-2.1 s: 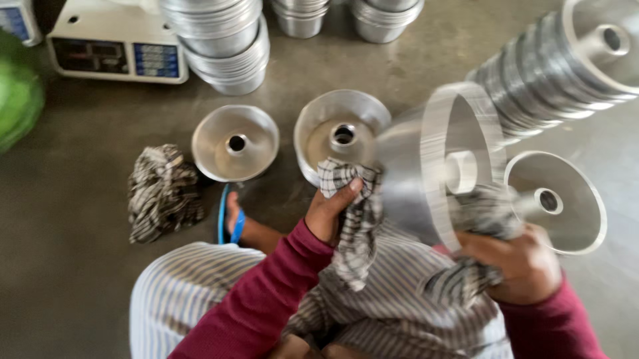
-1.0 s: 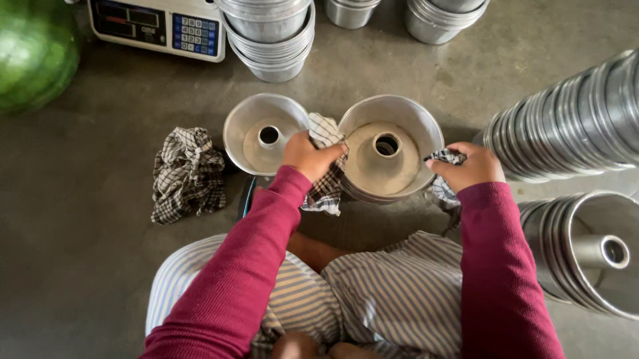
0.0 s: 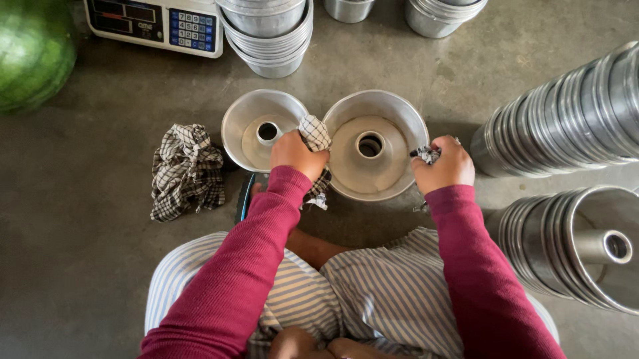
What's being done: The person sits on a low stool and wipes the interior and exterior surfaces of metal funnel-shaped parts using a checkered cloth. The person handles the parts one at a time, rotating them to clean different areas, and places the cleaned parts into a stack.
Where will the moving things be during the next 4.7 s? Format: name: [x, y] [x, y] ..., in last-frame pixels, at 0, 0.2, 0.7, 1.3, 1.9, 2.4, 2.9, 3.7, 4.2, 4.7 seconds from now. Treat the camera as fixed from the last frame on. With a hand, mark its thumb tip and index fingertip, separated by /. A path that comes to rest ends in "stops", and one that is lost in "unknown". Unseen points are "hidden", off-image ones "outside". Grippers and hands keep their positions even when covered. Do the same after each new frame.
aluminium tube cake pan: [372, 146] [375, 147] [368, 161] [355, 164] [363, 152] [367, 147] [377, 140] [376, 151] [386, 130] [415, 121]
checkered cloth: [316, 155] [321, 159] [311, 124] [314, 133] [308, 131] [298, 131] [307, 141] [157, 136] [202, 118] [322, 135]
checkered cloth: [426, 157] [429, 153] [425, 145] [413, 163] [426, 153] [440, 146] [446, 147] [467, 142] [479, 137] [457, 198]
left hand: [326, 152]/[310, 142] [328, 156]/[310, 148] [331, 126]/[286, 108] [311, 136]/[306, 133] [321, 123]/[305, 114] [318, 128]/[308, 114] [326, 145]/[313, 123] [207, 126]/[201, 111] [243, 141]/[242, 130] [313, 147]/[323, 126]
right hand: [419, 157]/[435, 148] [421, 156]/[436, 145] [414, 149]/[423, 130] [406, 164]/[415, 158] [419, 147]/[426, 139] [429, 141]/[438, 137] [438, 141]/[449, 135] [440, 168]/[458, 170] [459, 169]/[472, 167] [459, 169]/[459, 157]

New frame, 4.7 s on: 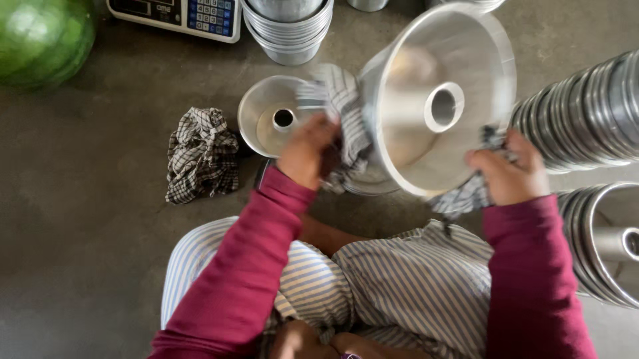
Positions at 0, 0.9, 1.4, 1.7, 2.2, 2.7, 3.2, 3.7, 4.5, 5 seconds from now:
aluminium tube cake pan: [435, 103] [413, 142] [410, 170] [407, 158] [412, 156] [431, 180] [438, 173] [453, 179] [446, 177] [434, 180]
checkered cloth: [337, 120] [349, 152] [338, 170] [325, 171] [347, 167] [388, 184] [390, 184] [390, 181] [389, 179] [372, 186]
checkered cloth: [471, 184] [596, 107] [422, 118] [408, 121] [405, 170] hidden hidden hidden hidden hidden
left hand: [328, 131]/[338, 111] [345, 137]/[365, 145] [326, 137]/[354, 135] [315, 141]/[347, 134] [341, 146]/[364, 143] [388, 227]/[395, 184] [390, 233]/[393, 186] [403, 253]/[410, 196] [392, 244]/[401, 182] [395, 228]/[393, 179]
right hand: [474, 156]/[475, 143] [575, 122]/[606, 109] [418, 147]/[437, 112] [477, 111]/[527, 74] [413, 169]/[409, 116] [393, 171]/[401, 118] [396, 169]/[406, 119] [414, 172]/[426, 125] [391, 162]/[395, 113] [417, 169]/[413, 143]

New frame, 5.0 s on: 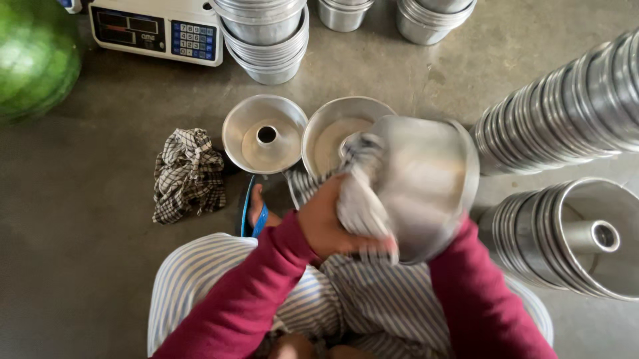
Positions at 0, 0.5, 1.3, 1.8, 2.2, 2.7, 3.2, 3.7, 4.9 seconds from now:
aluminium tube cake pan: [419, 186] [388, 177] [428, 190] [361, 152] [361, 150] [387, 154] [381, 167] [390, 201] [616, 233]
checkered cloth: [359, 194] [336, 188] [364, 198] [277, 177] [295, 161] [315, 198] [315, 197] [326, 194] [230, 128]
checkered cloth: hidden hidden hidden [423, 184] [361, 207] [373, 232] [384, 256] [401, 249] [565, 195]
left hand: [384, 236]/[380, 186] [364, 203]/[370, 165] [387, 246]/[387, 198] [309, 183]/[317, 130] [323, 178]/[324, 134] [326, 183]/[336, 144] [315, 159]/[343, 151] [333, 212]/[358, 163] [200, 108]/[236, 100]
right hand: [403, 176]/[398, 150] [369, 198]/[374, 170] [411, 176]/[400, 140] [394, 175]/[409, 138] [347, 197]/[336, 178] [347, 279]/[345, 197] [380, 260]/[379, 237] [395, 249]/[380, 217] [603, 157]/[584, 150]

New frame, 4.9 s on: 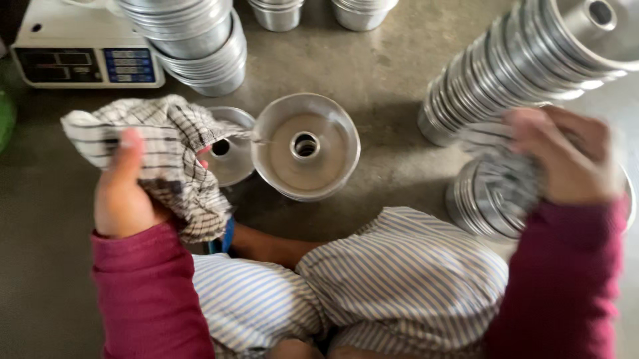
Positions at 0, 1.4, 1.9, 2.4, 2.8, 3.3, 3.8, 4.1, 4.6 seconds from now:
aluminium tube cake pan: [306, 146] [310, 151] [333, 130] [472, 50] [494, 50] [378, 90] [407, 82] [338, 121] [319, 125]
checkered cloth: [165, 155] [220, 177] [213, 175] [275, 203] [395, 316] [355, 332] stops
checkered cloth: [502, 165] [374, 189] [384, 190] [435, 171] [450, 178] [339, 192] [261, 198] [246, 179] [258, 196]
left hand: [129, 140]/[173, 127] [235, 147]/[243, 142] [226, 145]/[233, 133] [268, 173]/[297, 171] [402, 300]/[388, 268] [346, 196]/[337, 173] [242, 178]/[244, 162] [226, 147]/[238, 142] [264, 200]/[251, 140]
right hand: [525, 124]/[511, 119] [366, 172]/[378, 169] [388, 156]/[392, 155] [460, 137]/[451, 135] [476, 136]/[469, 135] [395, 169]/[389, 154] [431, 151]/[426, 145] [391, 180]/[388, 171] [372, 171]/[366, 178]

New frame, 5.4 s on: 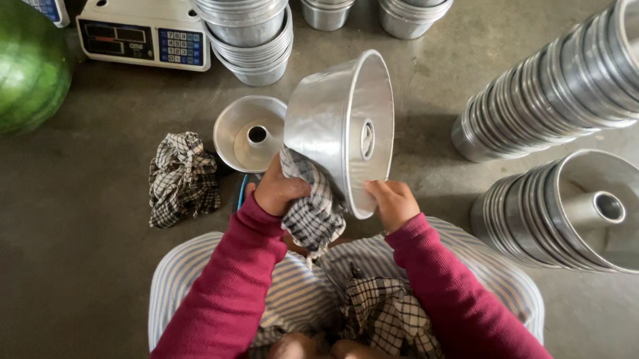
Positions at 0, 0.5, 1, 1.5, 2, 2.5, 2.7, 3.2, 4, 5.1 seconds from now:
aluminium tube cake pan: [341, 132] [324, 108] [334, 122] [381, 166] [395, 182] [394, 191] [350, 162] [364, 203] [361, 176] [331, 137]
checkered cloth: [384, 315] [376, 317] [562, 184] hidden hidden hidden [440, 193] [366, 229] [387, 192] [310, 186]
checkered cloth: [313, 204] [282, 181] [292, 185] [339, 213] [349, 228] [355, 232] [311, 217] [316, 237] [296, 199] [284, 190]
left hand: [304, 186]/[315, 148] [264, 141]/[293, 130] [280, 159]/[303, 146] [345, 229]/[341, 168] [355, 241]/[353, 183] [365, 245]/[365, 185] [296, 181]/[322, 155] [312, 191]/[333, 162] [299, 194]/[301, 162] [291, 166]/[286, 147]
right hand: [370, 181]/[363, 192] [377, 329]/[359, 310] [492, 142]/[491, 113] [355, 145]/[362, 108] [370, 152]/[379, 122] [409, 163]/[411, 141] [483, 156]/[478, 126] [382, 177]/[364, 160] [394, 195]/[390, 185] [312, 250]/[304, 192]

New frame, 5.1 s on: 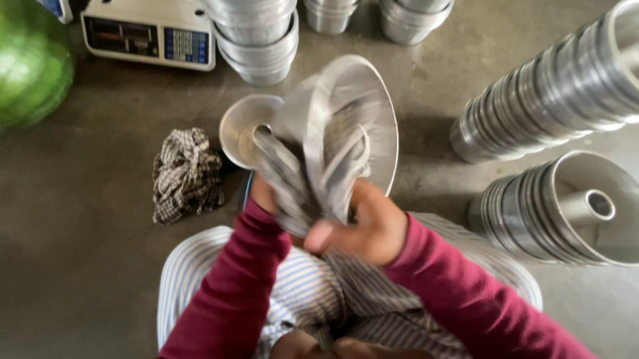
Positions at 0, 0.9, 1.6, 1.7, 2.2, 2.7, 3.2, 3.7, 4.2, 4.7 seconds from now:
aluminium tube cake pan: [337, 132] [582, 203] stops
aluminium tube cake pan: [342, 144] [342, 144] [344, 146] [345, 146] [361, 125] [354, 128] [343, 141] [349, 137] [370, 124] [352, 132]
checkered cloth: [344, 160] hidden [389, 181] [389, 181] [405, 168] [397, 166] [391, 177] [394, 176] [395, 201] [376, 210]
checkered cloth: [288, 184] [233, 141] [292, 176] [293, 176] [298, 164] [244, 120] [209, 119] [236, 126] [298, 151] [298, 164]
left hand: [295, 161]/[289, 143] [239, 119]/[222, 126] [304, 155]/[293, 151] [305, 156]/[291, 149] [310, 146]/[295, 139] [206, 112]/[223, 106] [208, 109]/[202, 106] [227, 118]/[217, 108] [274, 133]/[300, 121] [317, 177]/[316, 140]

